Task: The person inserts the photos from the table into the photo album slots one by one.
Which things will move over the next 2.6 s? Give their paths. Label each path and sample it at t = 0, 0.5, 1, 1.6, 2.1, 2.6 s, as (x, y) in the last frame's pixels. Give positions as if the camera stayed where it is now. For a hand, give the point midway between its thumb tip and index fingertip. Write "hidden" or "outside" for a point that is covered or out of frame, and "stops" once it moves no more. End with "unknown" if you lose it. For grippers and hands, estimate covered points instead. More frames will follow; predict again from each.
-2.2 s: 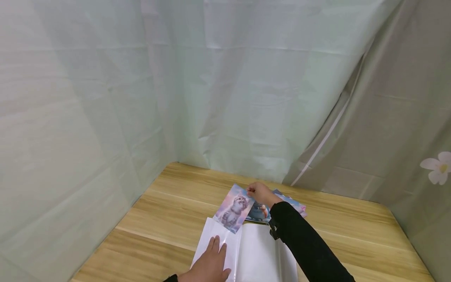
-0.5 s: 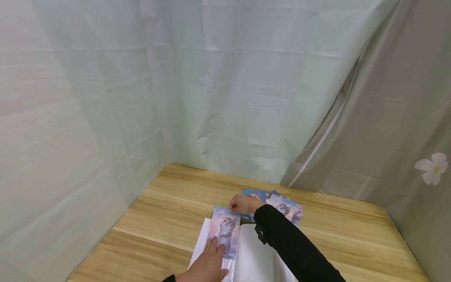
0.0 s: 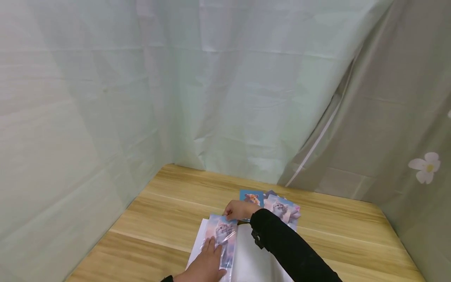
pastel kitten photo: (221, 240) (220, 242) (220, 243) (218, 250) stops

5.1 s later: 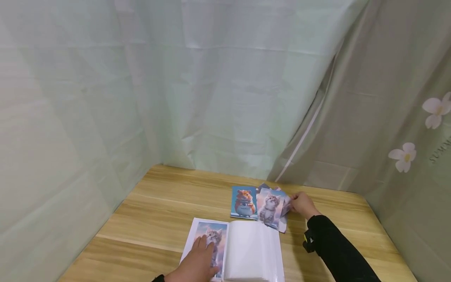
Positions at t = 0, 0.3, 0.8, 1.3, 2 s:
pink photo of a gray and white cat: (285, 204) (286, 197) (298, 194) (310, 190) (280, 186)
left hand: (208, 258) (209, 258) (219, 257) (232, 258) (235, 260)
right hand: (285, 204) (293, 198) (310, 193) (324, 192) (294, 187)

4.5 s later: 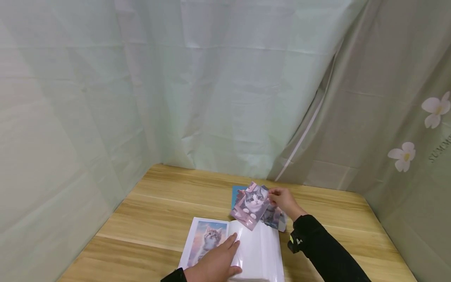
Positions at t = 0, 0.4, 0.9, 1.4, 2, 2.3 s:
pink photo of a gray and white cat: (251, 205) (251, 204) (249, 205) (249, 207) (246, 214) (245, 220)
right hand: (261, 196) (260, 192) (256, 191) (254, 191) (249, 197) (247, 202)

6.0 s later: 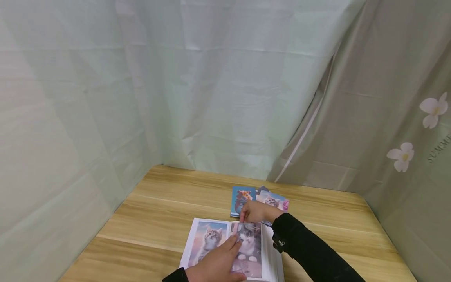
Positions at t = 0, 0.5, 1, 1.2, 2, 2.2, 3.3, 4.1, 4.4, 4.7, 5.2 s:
pink photo of a gray and white cat: (246, 250) (245, 248) (244, 245) (241, 242) hidden hidden hidden hidden hidden hidden hidden
left hand: (236, 261) (241, 265) (243, 260) (242, 255) (210, 235) (204, 235) (194, 255) (194, 259) stops
right hand: (236, 223) (241, 219) (252, 211) (257, 207) (269, 206) (272, 206) (274, 207) (273, 198) (269, 199) (268, 201) (268, 202)

